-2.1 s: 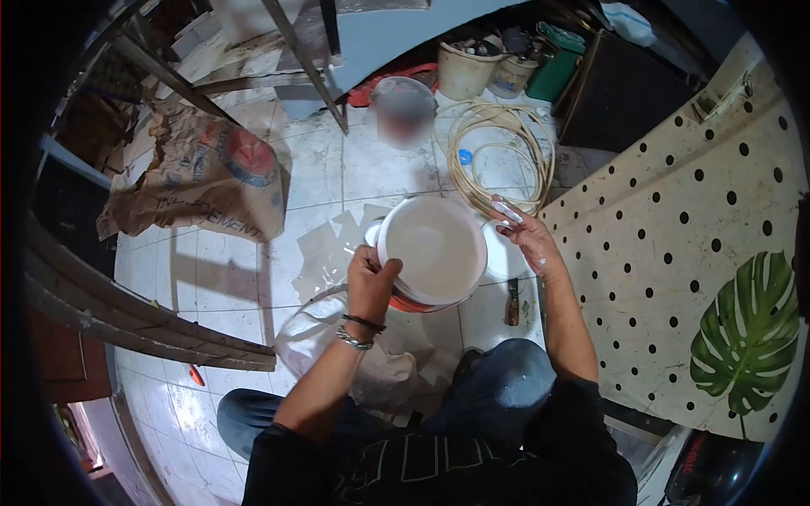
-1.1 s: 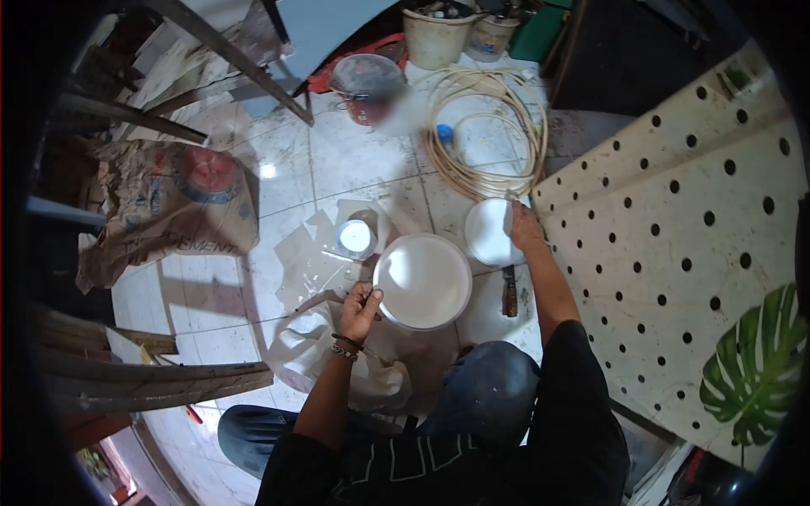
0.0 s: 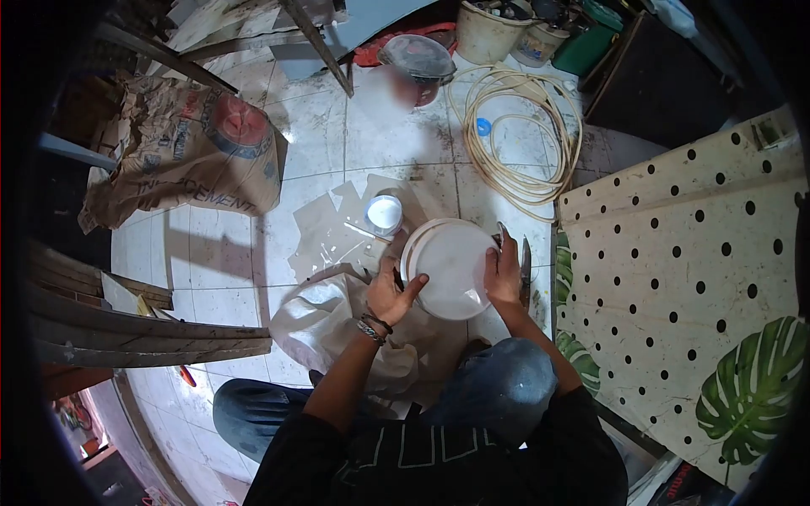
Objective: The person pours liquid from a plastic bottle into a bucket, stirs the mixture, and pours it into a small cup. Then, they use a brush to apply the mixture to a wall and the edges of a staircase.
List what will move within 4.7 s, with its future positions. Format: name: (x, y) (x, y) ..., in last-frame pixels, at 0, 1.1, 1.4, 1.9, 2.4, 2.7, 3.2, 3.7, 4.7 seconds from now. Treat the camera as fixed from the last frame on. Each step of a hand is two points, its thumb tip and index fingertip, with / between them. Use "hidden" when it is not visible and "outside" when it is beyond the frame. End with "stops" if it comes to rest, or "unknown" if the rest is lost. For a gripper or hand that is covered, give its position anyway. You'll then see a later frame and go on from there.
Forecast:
orange bucket with white rim: (428, 257) (449, 274) (454, 272) (459, 261) (465, 253) (465, 253) (465, 253) (467, 253) (448, 210)
round white bucket lid: (457, 269) (452, 270) (456, 267) (462, 258) (470, 242) stops
knife with wooden handle: (525, 271) (525, 271) (525, 271) (525, 271) (525, 271) (525, 271) (525, 271) (524, 276) (524, 295)
left hand: (424, 276)/(399, 270) (418, 245)/(410, 248) (426, 242)/(418, 241) (427, 259)/(415, 253) (460, 225)/(454, 198) (460, 225)/(455, 198) (446, 218)/(438, 202) (447, 268)/(427, 255) (391, 209)/(396, 208)
right hand: (490, 251)/(502, 228) (455, 213)/(463, 218) (456, 214)/(467, 215) (498, 233)/(510, 220) (492, 231)/(510, 213) (489, 218)/(510, 188) (457, 194)/(480, 151) (523, 269)/(546, 246) (523, 314)/(535, 298)

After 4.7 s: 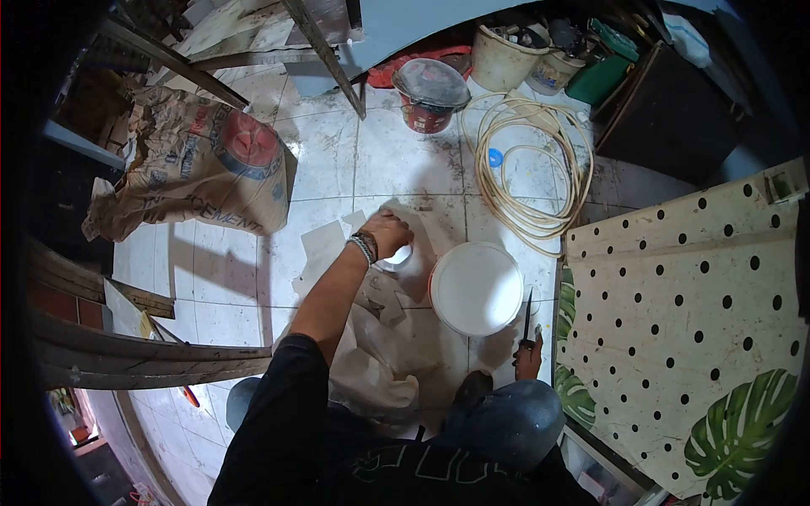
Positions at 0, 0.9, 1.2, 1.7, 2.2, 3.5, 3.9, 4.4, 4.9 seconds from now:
knife with wooden handle: (526, 329) (522, 283) (537, 248) (655, 410) hidden hidden hidden hidden hidden
small clear plastic cup: (394, 252) (363, 233) (338, 224) (192, 472) hidden hidden hidden hidden hidden
paintbrush with orange-tipped handle: (190, 396) (190, 396) (190, 396) (190, 396) (190, 396) (190, 396) (190, 396) (190, 396) (164, 356)
left hand: (400, 242)/(405, 240) (339, 231)/(342, 238) (311, 233)/(315, 243) (197, 493)/(192, 490) unknown
right hand: (524, 348)/(537, 332) (506, 293)/(511, 285) (523, 273)/(539, 259) (625, 478)/(665, 416) unknown

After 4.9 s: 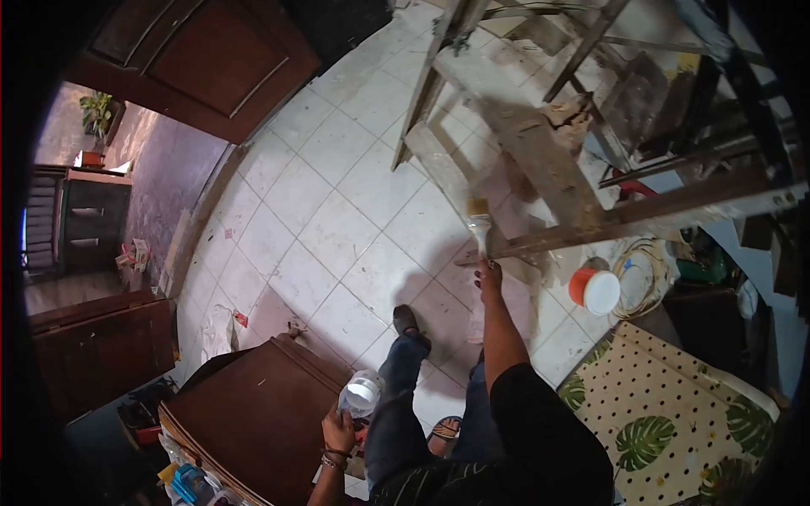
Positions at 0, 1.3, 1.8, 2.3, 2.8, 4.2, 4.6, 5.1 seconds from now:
small clear plastic cup: (361, 395) (177, 208) (206, 66) outside outside outside outside outside
paintbrush with orange-tipped handle: (480, 230) (246, 74) outside outside hidden outside hidden (705, 12)
left hand: (344, 411)/(342, 402) (160, 226)/(170, 229) (189, 72)/(193, 78) outside outside outside outside outside
right hand: (480, 257)/(487, 260) (249, 79)/(263, 85) outside outside unknown

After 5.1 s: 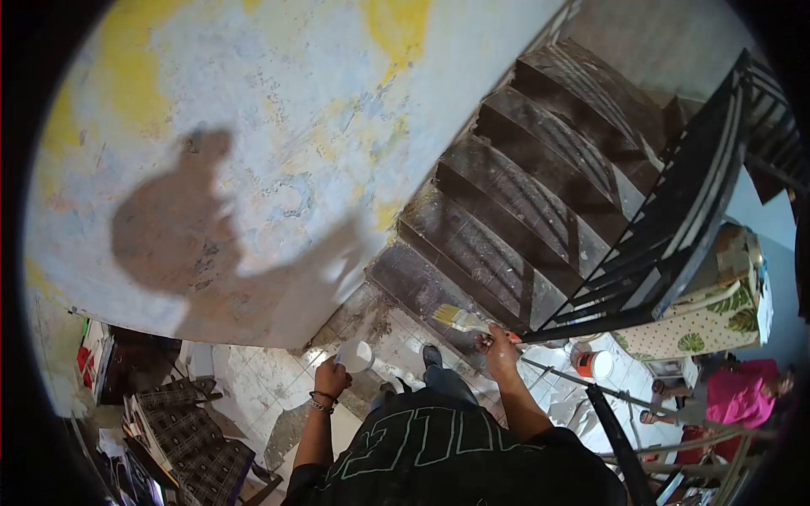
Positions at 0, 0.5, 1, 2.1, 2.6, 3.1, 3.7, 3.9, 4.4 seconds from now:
small clear plastic cup: (356, 357) (344, 338) (325, 328) (348, 269) hidden hidden (367, 283) (355, 305) (327, 324)
paintbrush with orange-tipped handle: (473, 324) (421, 284) (370, 251) (399, 240) hidden hidden (345, 281) (336, 305) (295, 325)
left hand: (340, 365)/(344, 365) (334, 348)/(337, 350) (314, 344)/(316, 347) (342, 271)/(334, 273) (344, 259)/(338, 260) (352, 255)/(346, 252) (347, 294)/(349, 289) (337, 313)/(337, 311) (301, 357)/(306, 356)
right hand: (493, 327)/(491, 327) (432, 279)/(432, 282) (382, 244)/(380, 249) (398, 230)/(401, 244) (389, 218)/(389, 226) (384, 200)/(381, 205) (370, 266)/(360, 275) (356, 286)/(348, 297) (307, 306)/(308, 321)

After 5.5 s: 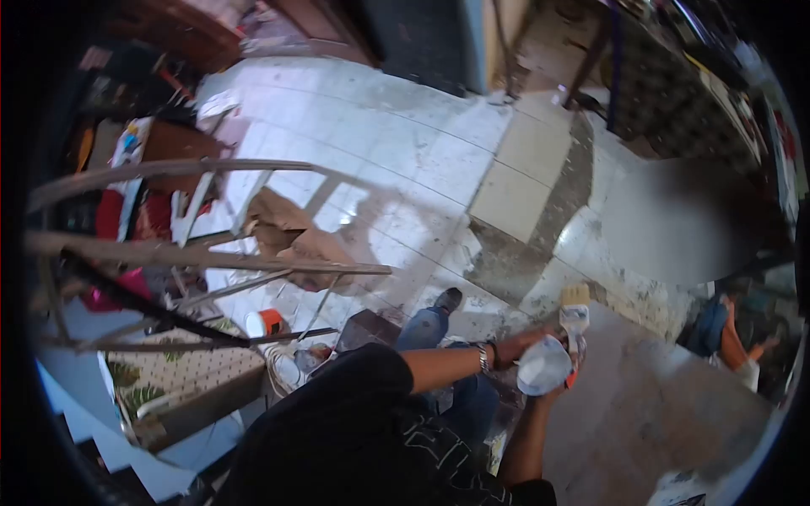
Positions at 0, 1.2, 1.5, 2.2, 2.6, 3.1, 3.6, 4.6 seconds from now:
small clear plastic cup: (544, 367) (549, 333) (554, 348) (558, 357) (531, 400) (503, 431) (496, 456) (486, 463)
paintbrush with orange-tipped handle: (575, 325) (562, 358) (566, 373) (567, 391) (525, 443) (494, 474) (475, 503) (453, 492)
left hand: (545, 335)/(560, 341) (559, 311)/(563, 330) (565, 329)/(569, 346) (572, 348)/(569, 363) (544, 394)/(542, 403) (515, 423)/(510, 436) (508, 452)/(500, 460) (500, 460)/(489, 466)
right hand: (570, 354)/(566, 343) (564, 356)/(563, 356) (568, 372)/(565, 374) (566, 389)/(568, 390) (527, 442)/(526, 442) (499, 479)/(491, 476) outside/(473, 505) (443, 493)/(447, 493)

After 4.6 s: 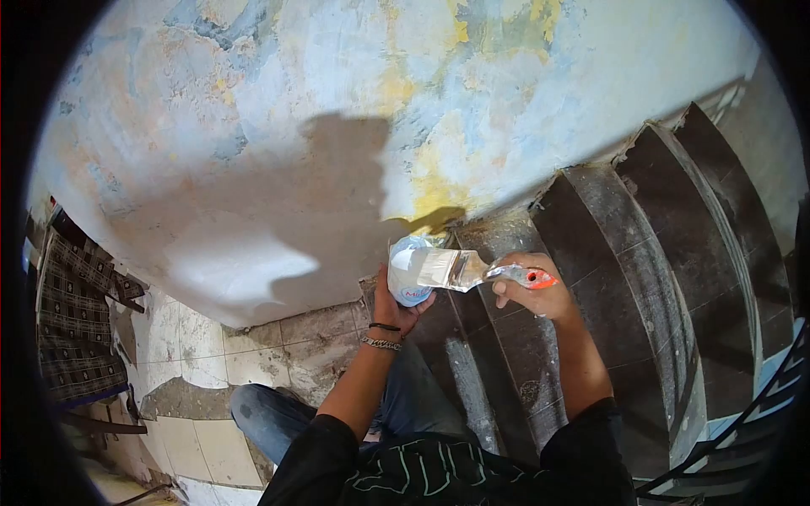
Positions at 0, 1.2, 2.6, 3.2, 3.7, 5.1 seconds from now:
small clear plastic cup: (411, 271) (273, 294) (271, 298) (298, 296) (294, 297) (288, 307)
paintbrush with orange-tipped handle: (478, 272) (461, 203) (481, 210) (453, 219) (428, 188) (422, 266)
left hand: (380, 264)/(413, 260) (252, 295)/(276, 281) (253, 299)/(276, 283) (271, 298)/(297, 283) (265, 298)/(293, 284) (265, 308)/(286, 293)
right hand: (496, 285)/(492, 276) (469, 204)/(466, 201) (488, 205)/(487, 208) (474, 219)/(468, 220) (430, 190)/(430, 188) (424, 267)/(426, 267)

